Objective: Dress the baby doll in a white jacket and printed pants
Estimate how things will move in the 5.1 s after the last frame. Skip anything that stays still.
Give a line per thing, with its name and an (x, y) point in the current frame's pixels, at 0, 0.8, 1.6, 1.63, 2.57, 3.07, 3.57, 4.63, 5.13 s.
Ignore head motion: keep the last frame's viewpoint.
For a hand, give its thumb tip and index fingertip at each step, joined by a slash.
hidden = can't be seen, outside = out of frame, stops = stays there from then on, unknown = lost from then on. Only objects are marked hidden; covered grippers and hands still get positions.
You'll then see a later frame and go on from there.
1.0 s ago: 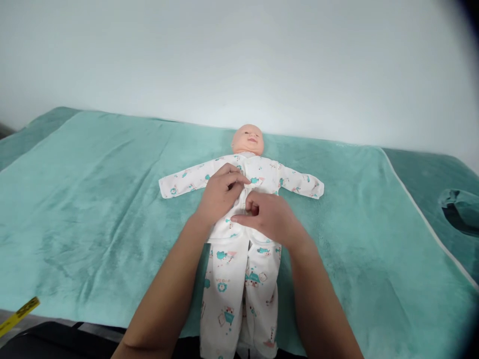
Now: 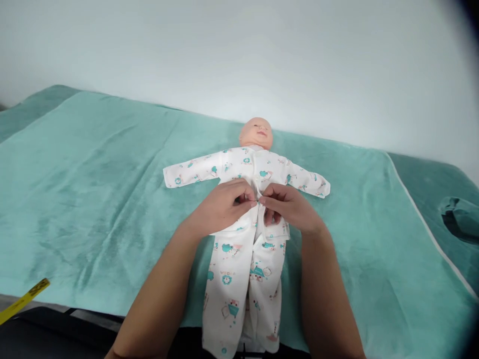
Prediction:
white printed baby jacket: (253, 179) (254, 180) (254, 180) (254, 180) (253, 180) (255, 179) (250, 193) (250, 193) (257, 207)
left hand: (255, 203)/(252, 208) (260, 200)/(259, 206) (256, 201)/(257, 203) (256, 201)/(257, 203) (252, 202)/(251, 199) (253, 201)/(252, 196) (202, 186)/(203, 174) unknown
right hand: (259, 199)/(265, 207) (261, 200)/(264, 206) (256, 209)/(263, 202) (255, 209)/(263, 202) (256, 207)/(261, 199) (258, 201)/(262, 198) (285, 180)/(287, 173) (312, 227)/(313, 217) (298, 252)/(291, 247)

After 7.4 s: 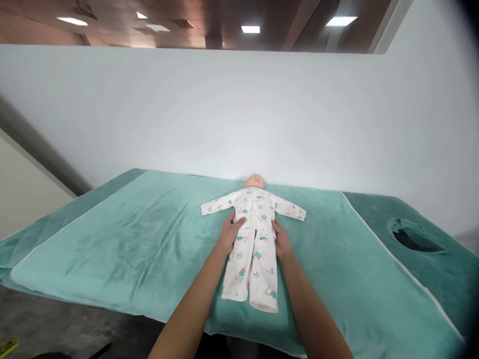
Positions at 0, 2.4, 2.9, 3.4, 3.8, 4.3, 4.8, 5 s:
white printed baby jacket: (254, 206) (253, 213) (253, 213) (253, 213) (252, 219) stops

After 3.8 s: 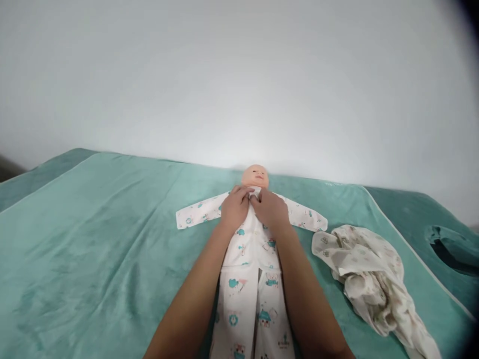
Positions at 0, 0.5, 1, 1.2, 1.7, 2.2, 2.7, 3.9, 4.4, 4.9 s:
white printed baby jacket: (252, 231) (255, 232) (255, 232) (254, 231) (256, 228) (251, 229) (253, 227) (253, 230) (258, 219) (259, 218)
left hand: (246, 195)/(255, 192) (246, 195)/(258, 189) (245, 196)/(258, 190) (244, 197)/(258, 191) (247, 207)/(258, 205) (246, 212)/(257, 212) (247, 211)/(257, 210) (246, 220)/(256, 221) (252, 231)/(258, 233) (255, 231)/(259, 232)
right hand: (255, 195)/(258, 202) (260, 187)/(263, 198) (261, 195)/(262, 198) (261, 192)/(263, 196) (261, 207)/(266, 210) (261, 221)/(261, 227) (262, 212)/(263, 218) (264, 213)/(265, 215) (259, 241)/(264, 244) (265, 238)/(260, 241)

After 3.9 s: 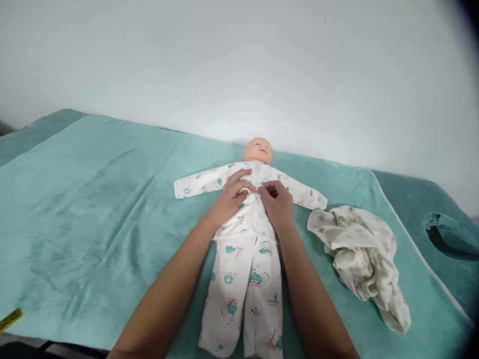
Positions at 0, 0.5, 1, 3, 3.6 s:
white printed baby jacket: (251, 203) (256, 195) (258, 193) (294, 203) (293, 189)
left hand: (244, 193)/(254, 194) (249, 204)/(255, 205) (252, 203)/(256, 205) (220, 196)/(232, 183) (223, 189)/(224, 189)
right hand: (263, 187)/(264, 189) (256, 214)/(260, 216) (262, 211)/(257, 213) (316, 204)/(319, 196) (282, 200)/(277, 196)

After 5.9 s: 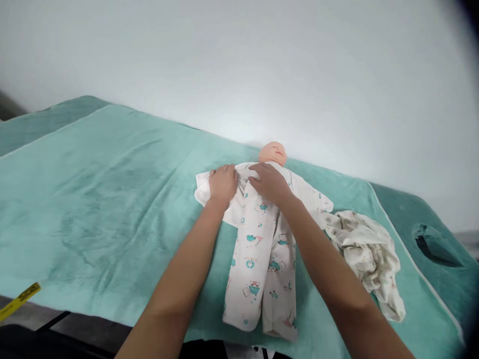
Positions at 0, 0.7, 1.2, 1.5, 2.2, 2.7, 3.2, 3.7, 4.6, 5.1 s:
baby doll: (272, 158) (279, 155) (282, 154) (274, 158) (281, 163) (271, 167) (269, 166) (259, 163) (270, 179) (269, 211)
white printed baby jacket: (302, 194) (239, 203) (240, 205) (232, 205) (300, 205) (297, 207) (297, 207) (283, 206) (295, 218) (303, 219)
white printed baby pants: (262, 255) (262, 255) (262, 255) (262, 255) (262, 255) (262, 255) (262, 255) (262, 255) (253, 254) (253, 260)
left hand: (234, 172)/(234, 170) (225, 176)/(227, 169) (225, 182)/(220, 165) (218, 184)/(213, 178) (290, 190)/(291, 180) (284, 190)/(286, 180) (295, 187)/(295, 185) (276, 171)/(279, 164) (250, 181)/(244, 177) (253, 199)/(241, 202)
right hand: (252, 178)/(247, 174) (247, 175)/(242, 171) (248, 172)/(243, 164) (259, 175)/(254, 165) (319, 202)/(323, 202) (328, 203)/(325, 205) (325, 203)/(323, 204) (326, 204)/(323, 203) (313, 213)/(308, 206) (265, 197)/(273, 197)

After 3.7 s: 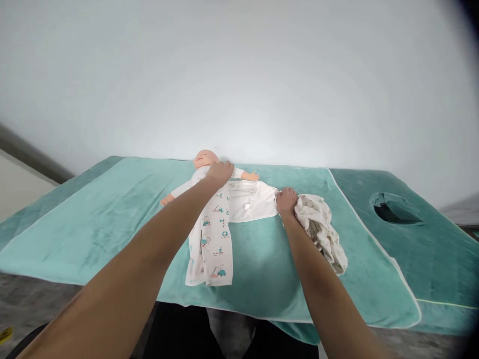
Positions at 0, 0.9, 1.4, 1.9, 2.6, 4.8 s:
baby doll: (203, 171) (211, 179) (207, 198) stops
white printed baby pants: (212, 237) (215, 237) (214, 242) (217, 251) (215, 259) (156, 217)
left hand: (225, 174)/(229, 169) (207, 185)/(206, 184) (208, 196)/(203, 201) (204, 225)/(199, 219) (197, 268)/(196, 245) (162, 224)/(146, 201)
right hand: (283, 193)/(282, 193) (258, 198)/(257, 194) (221, 194)/(228, 193) (225, 220)/(236, 220) (220, 264)/(223, 238) (165, 176)/(174, 173)

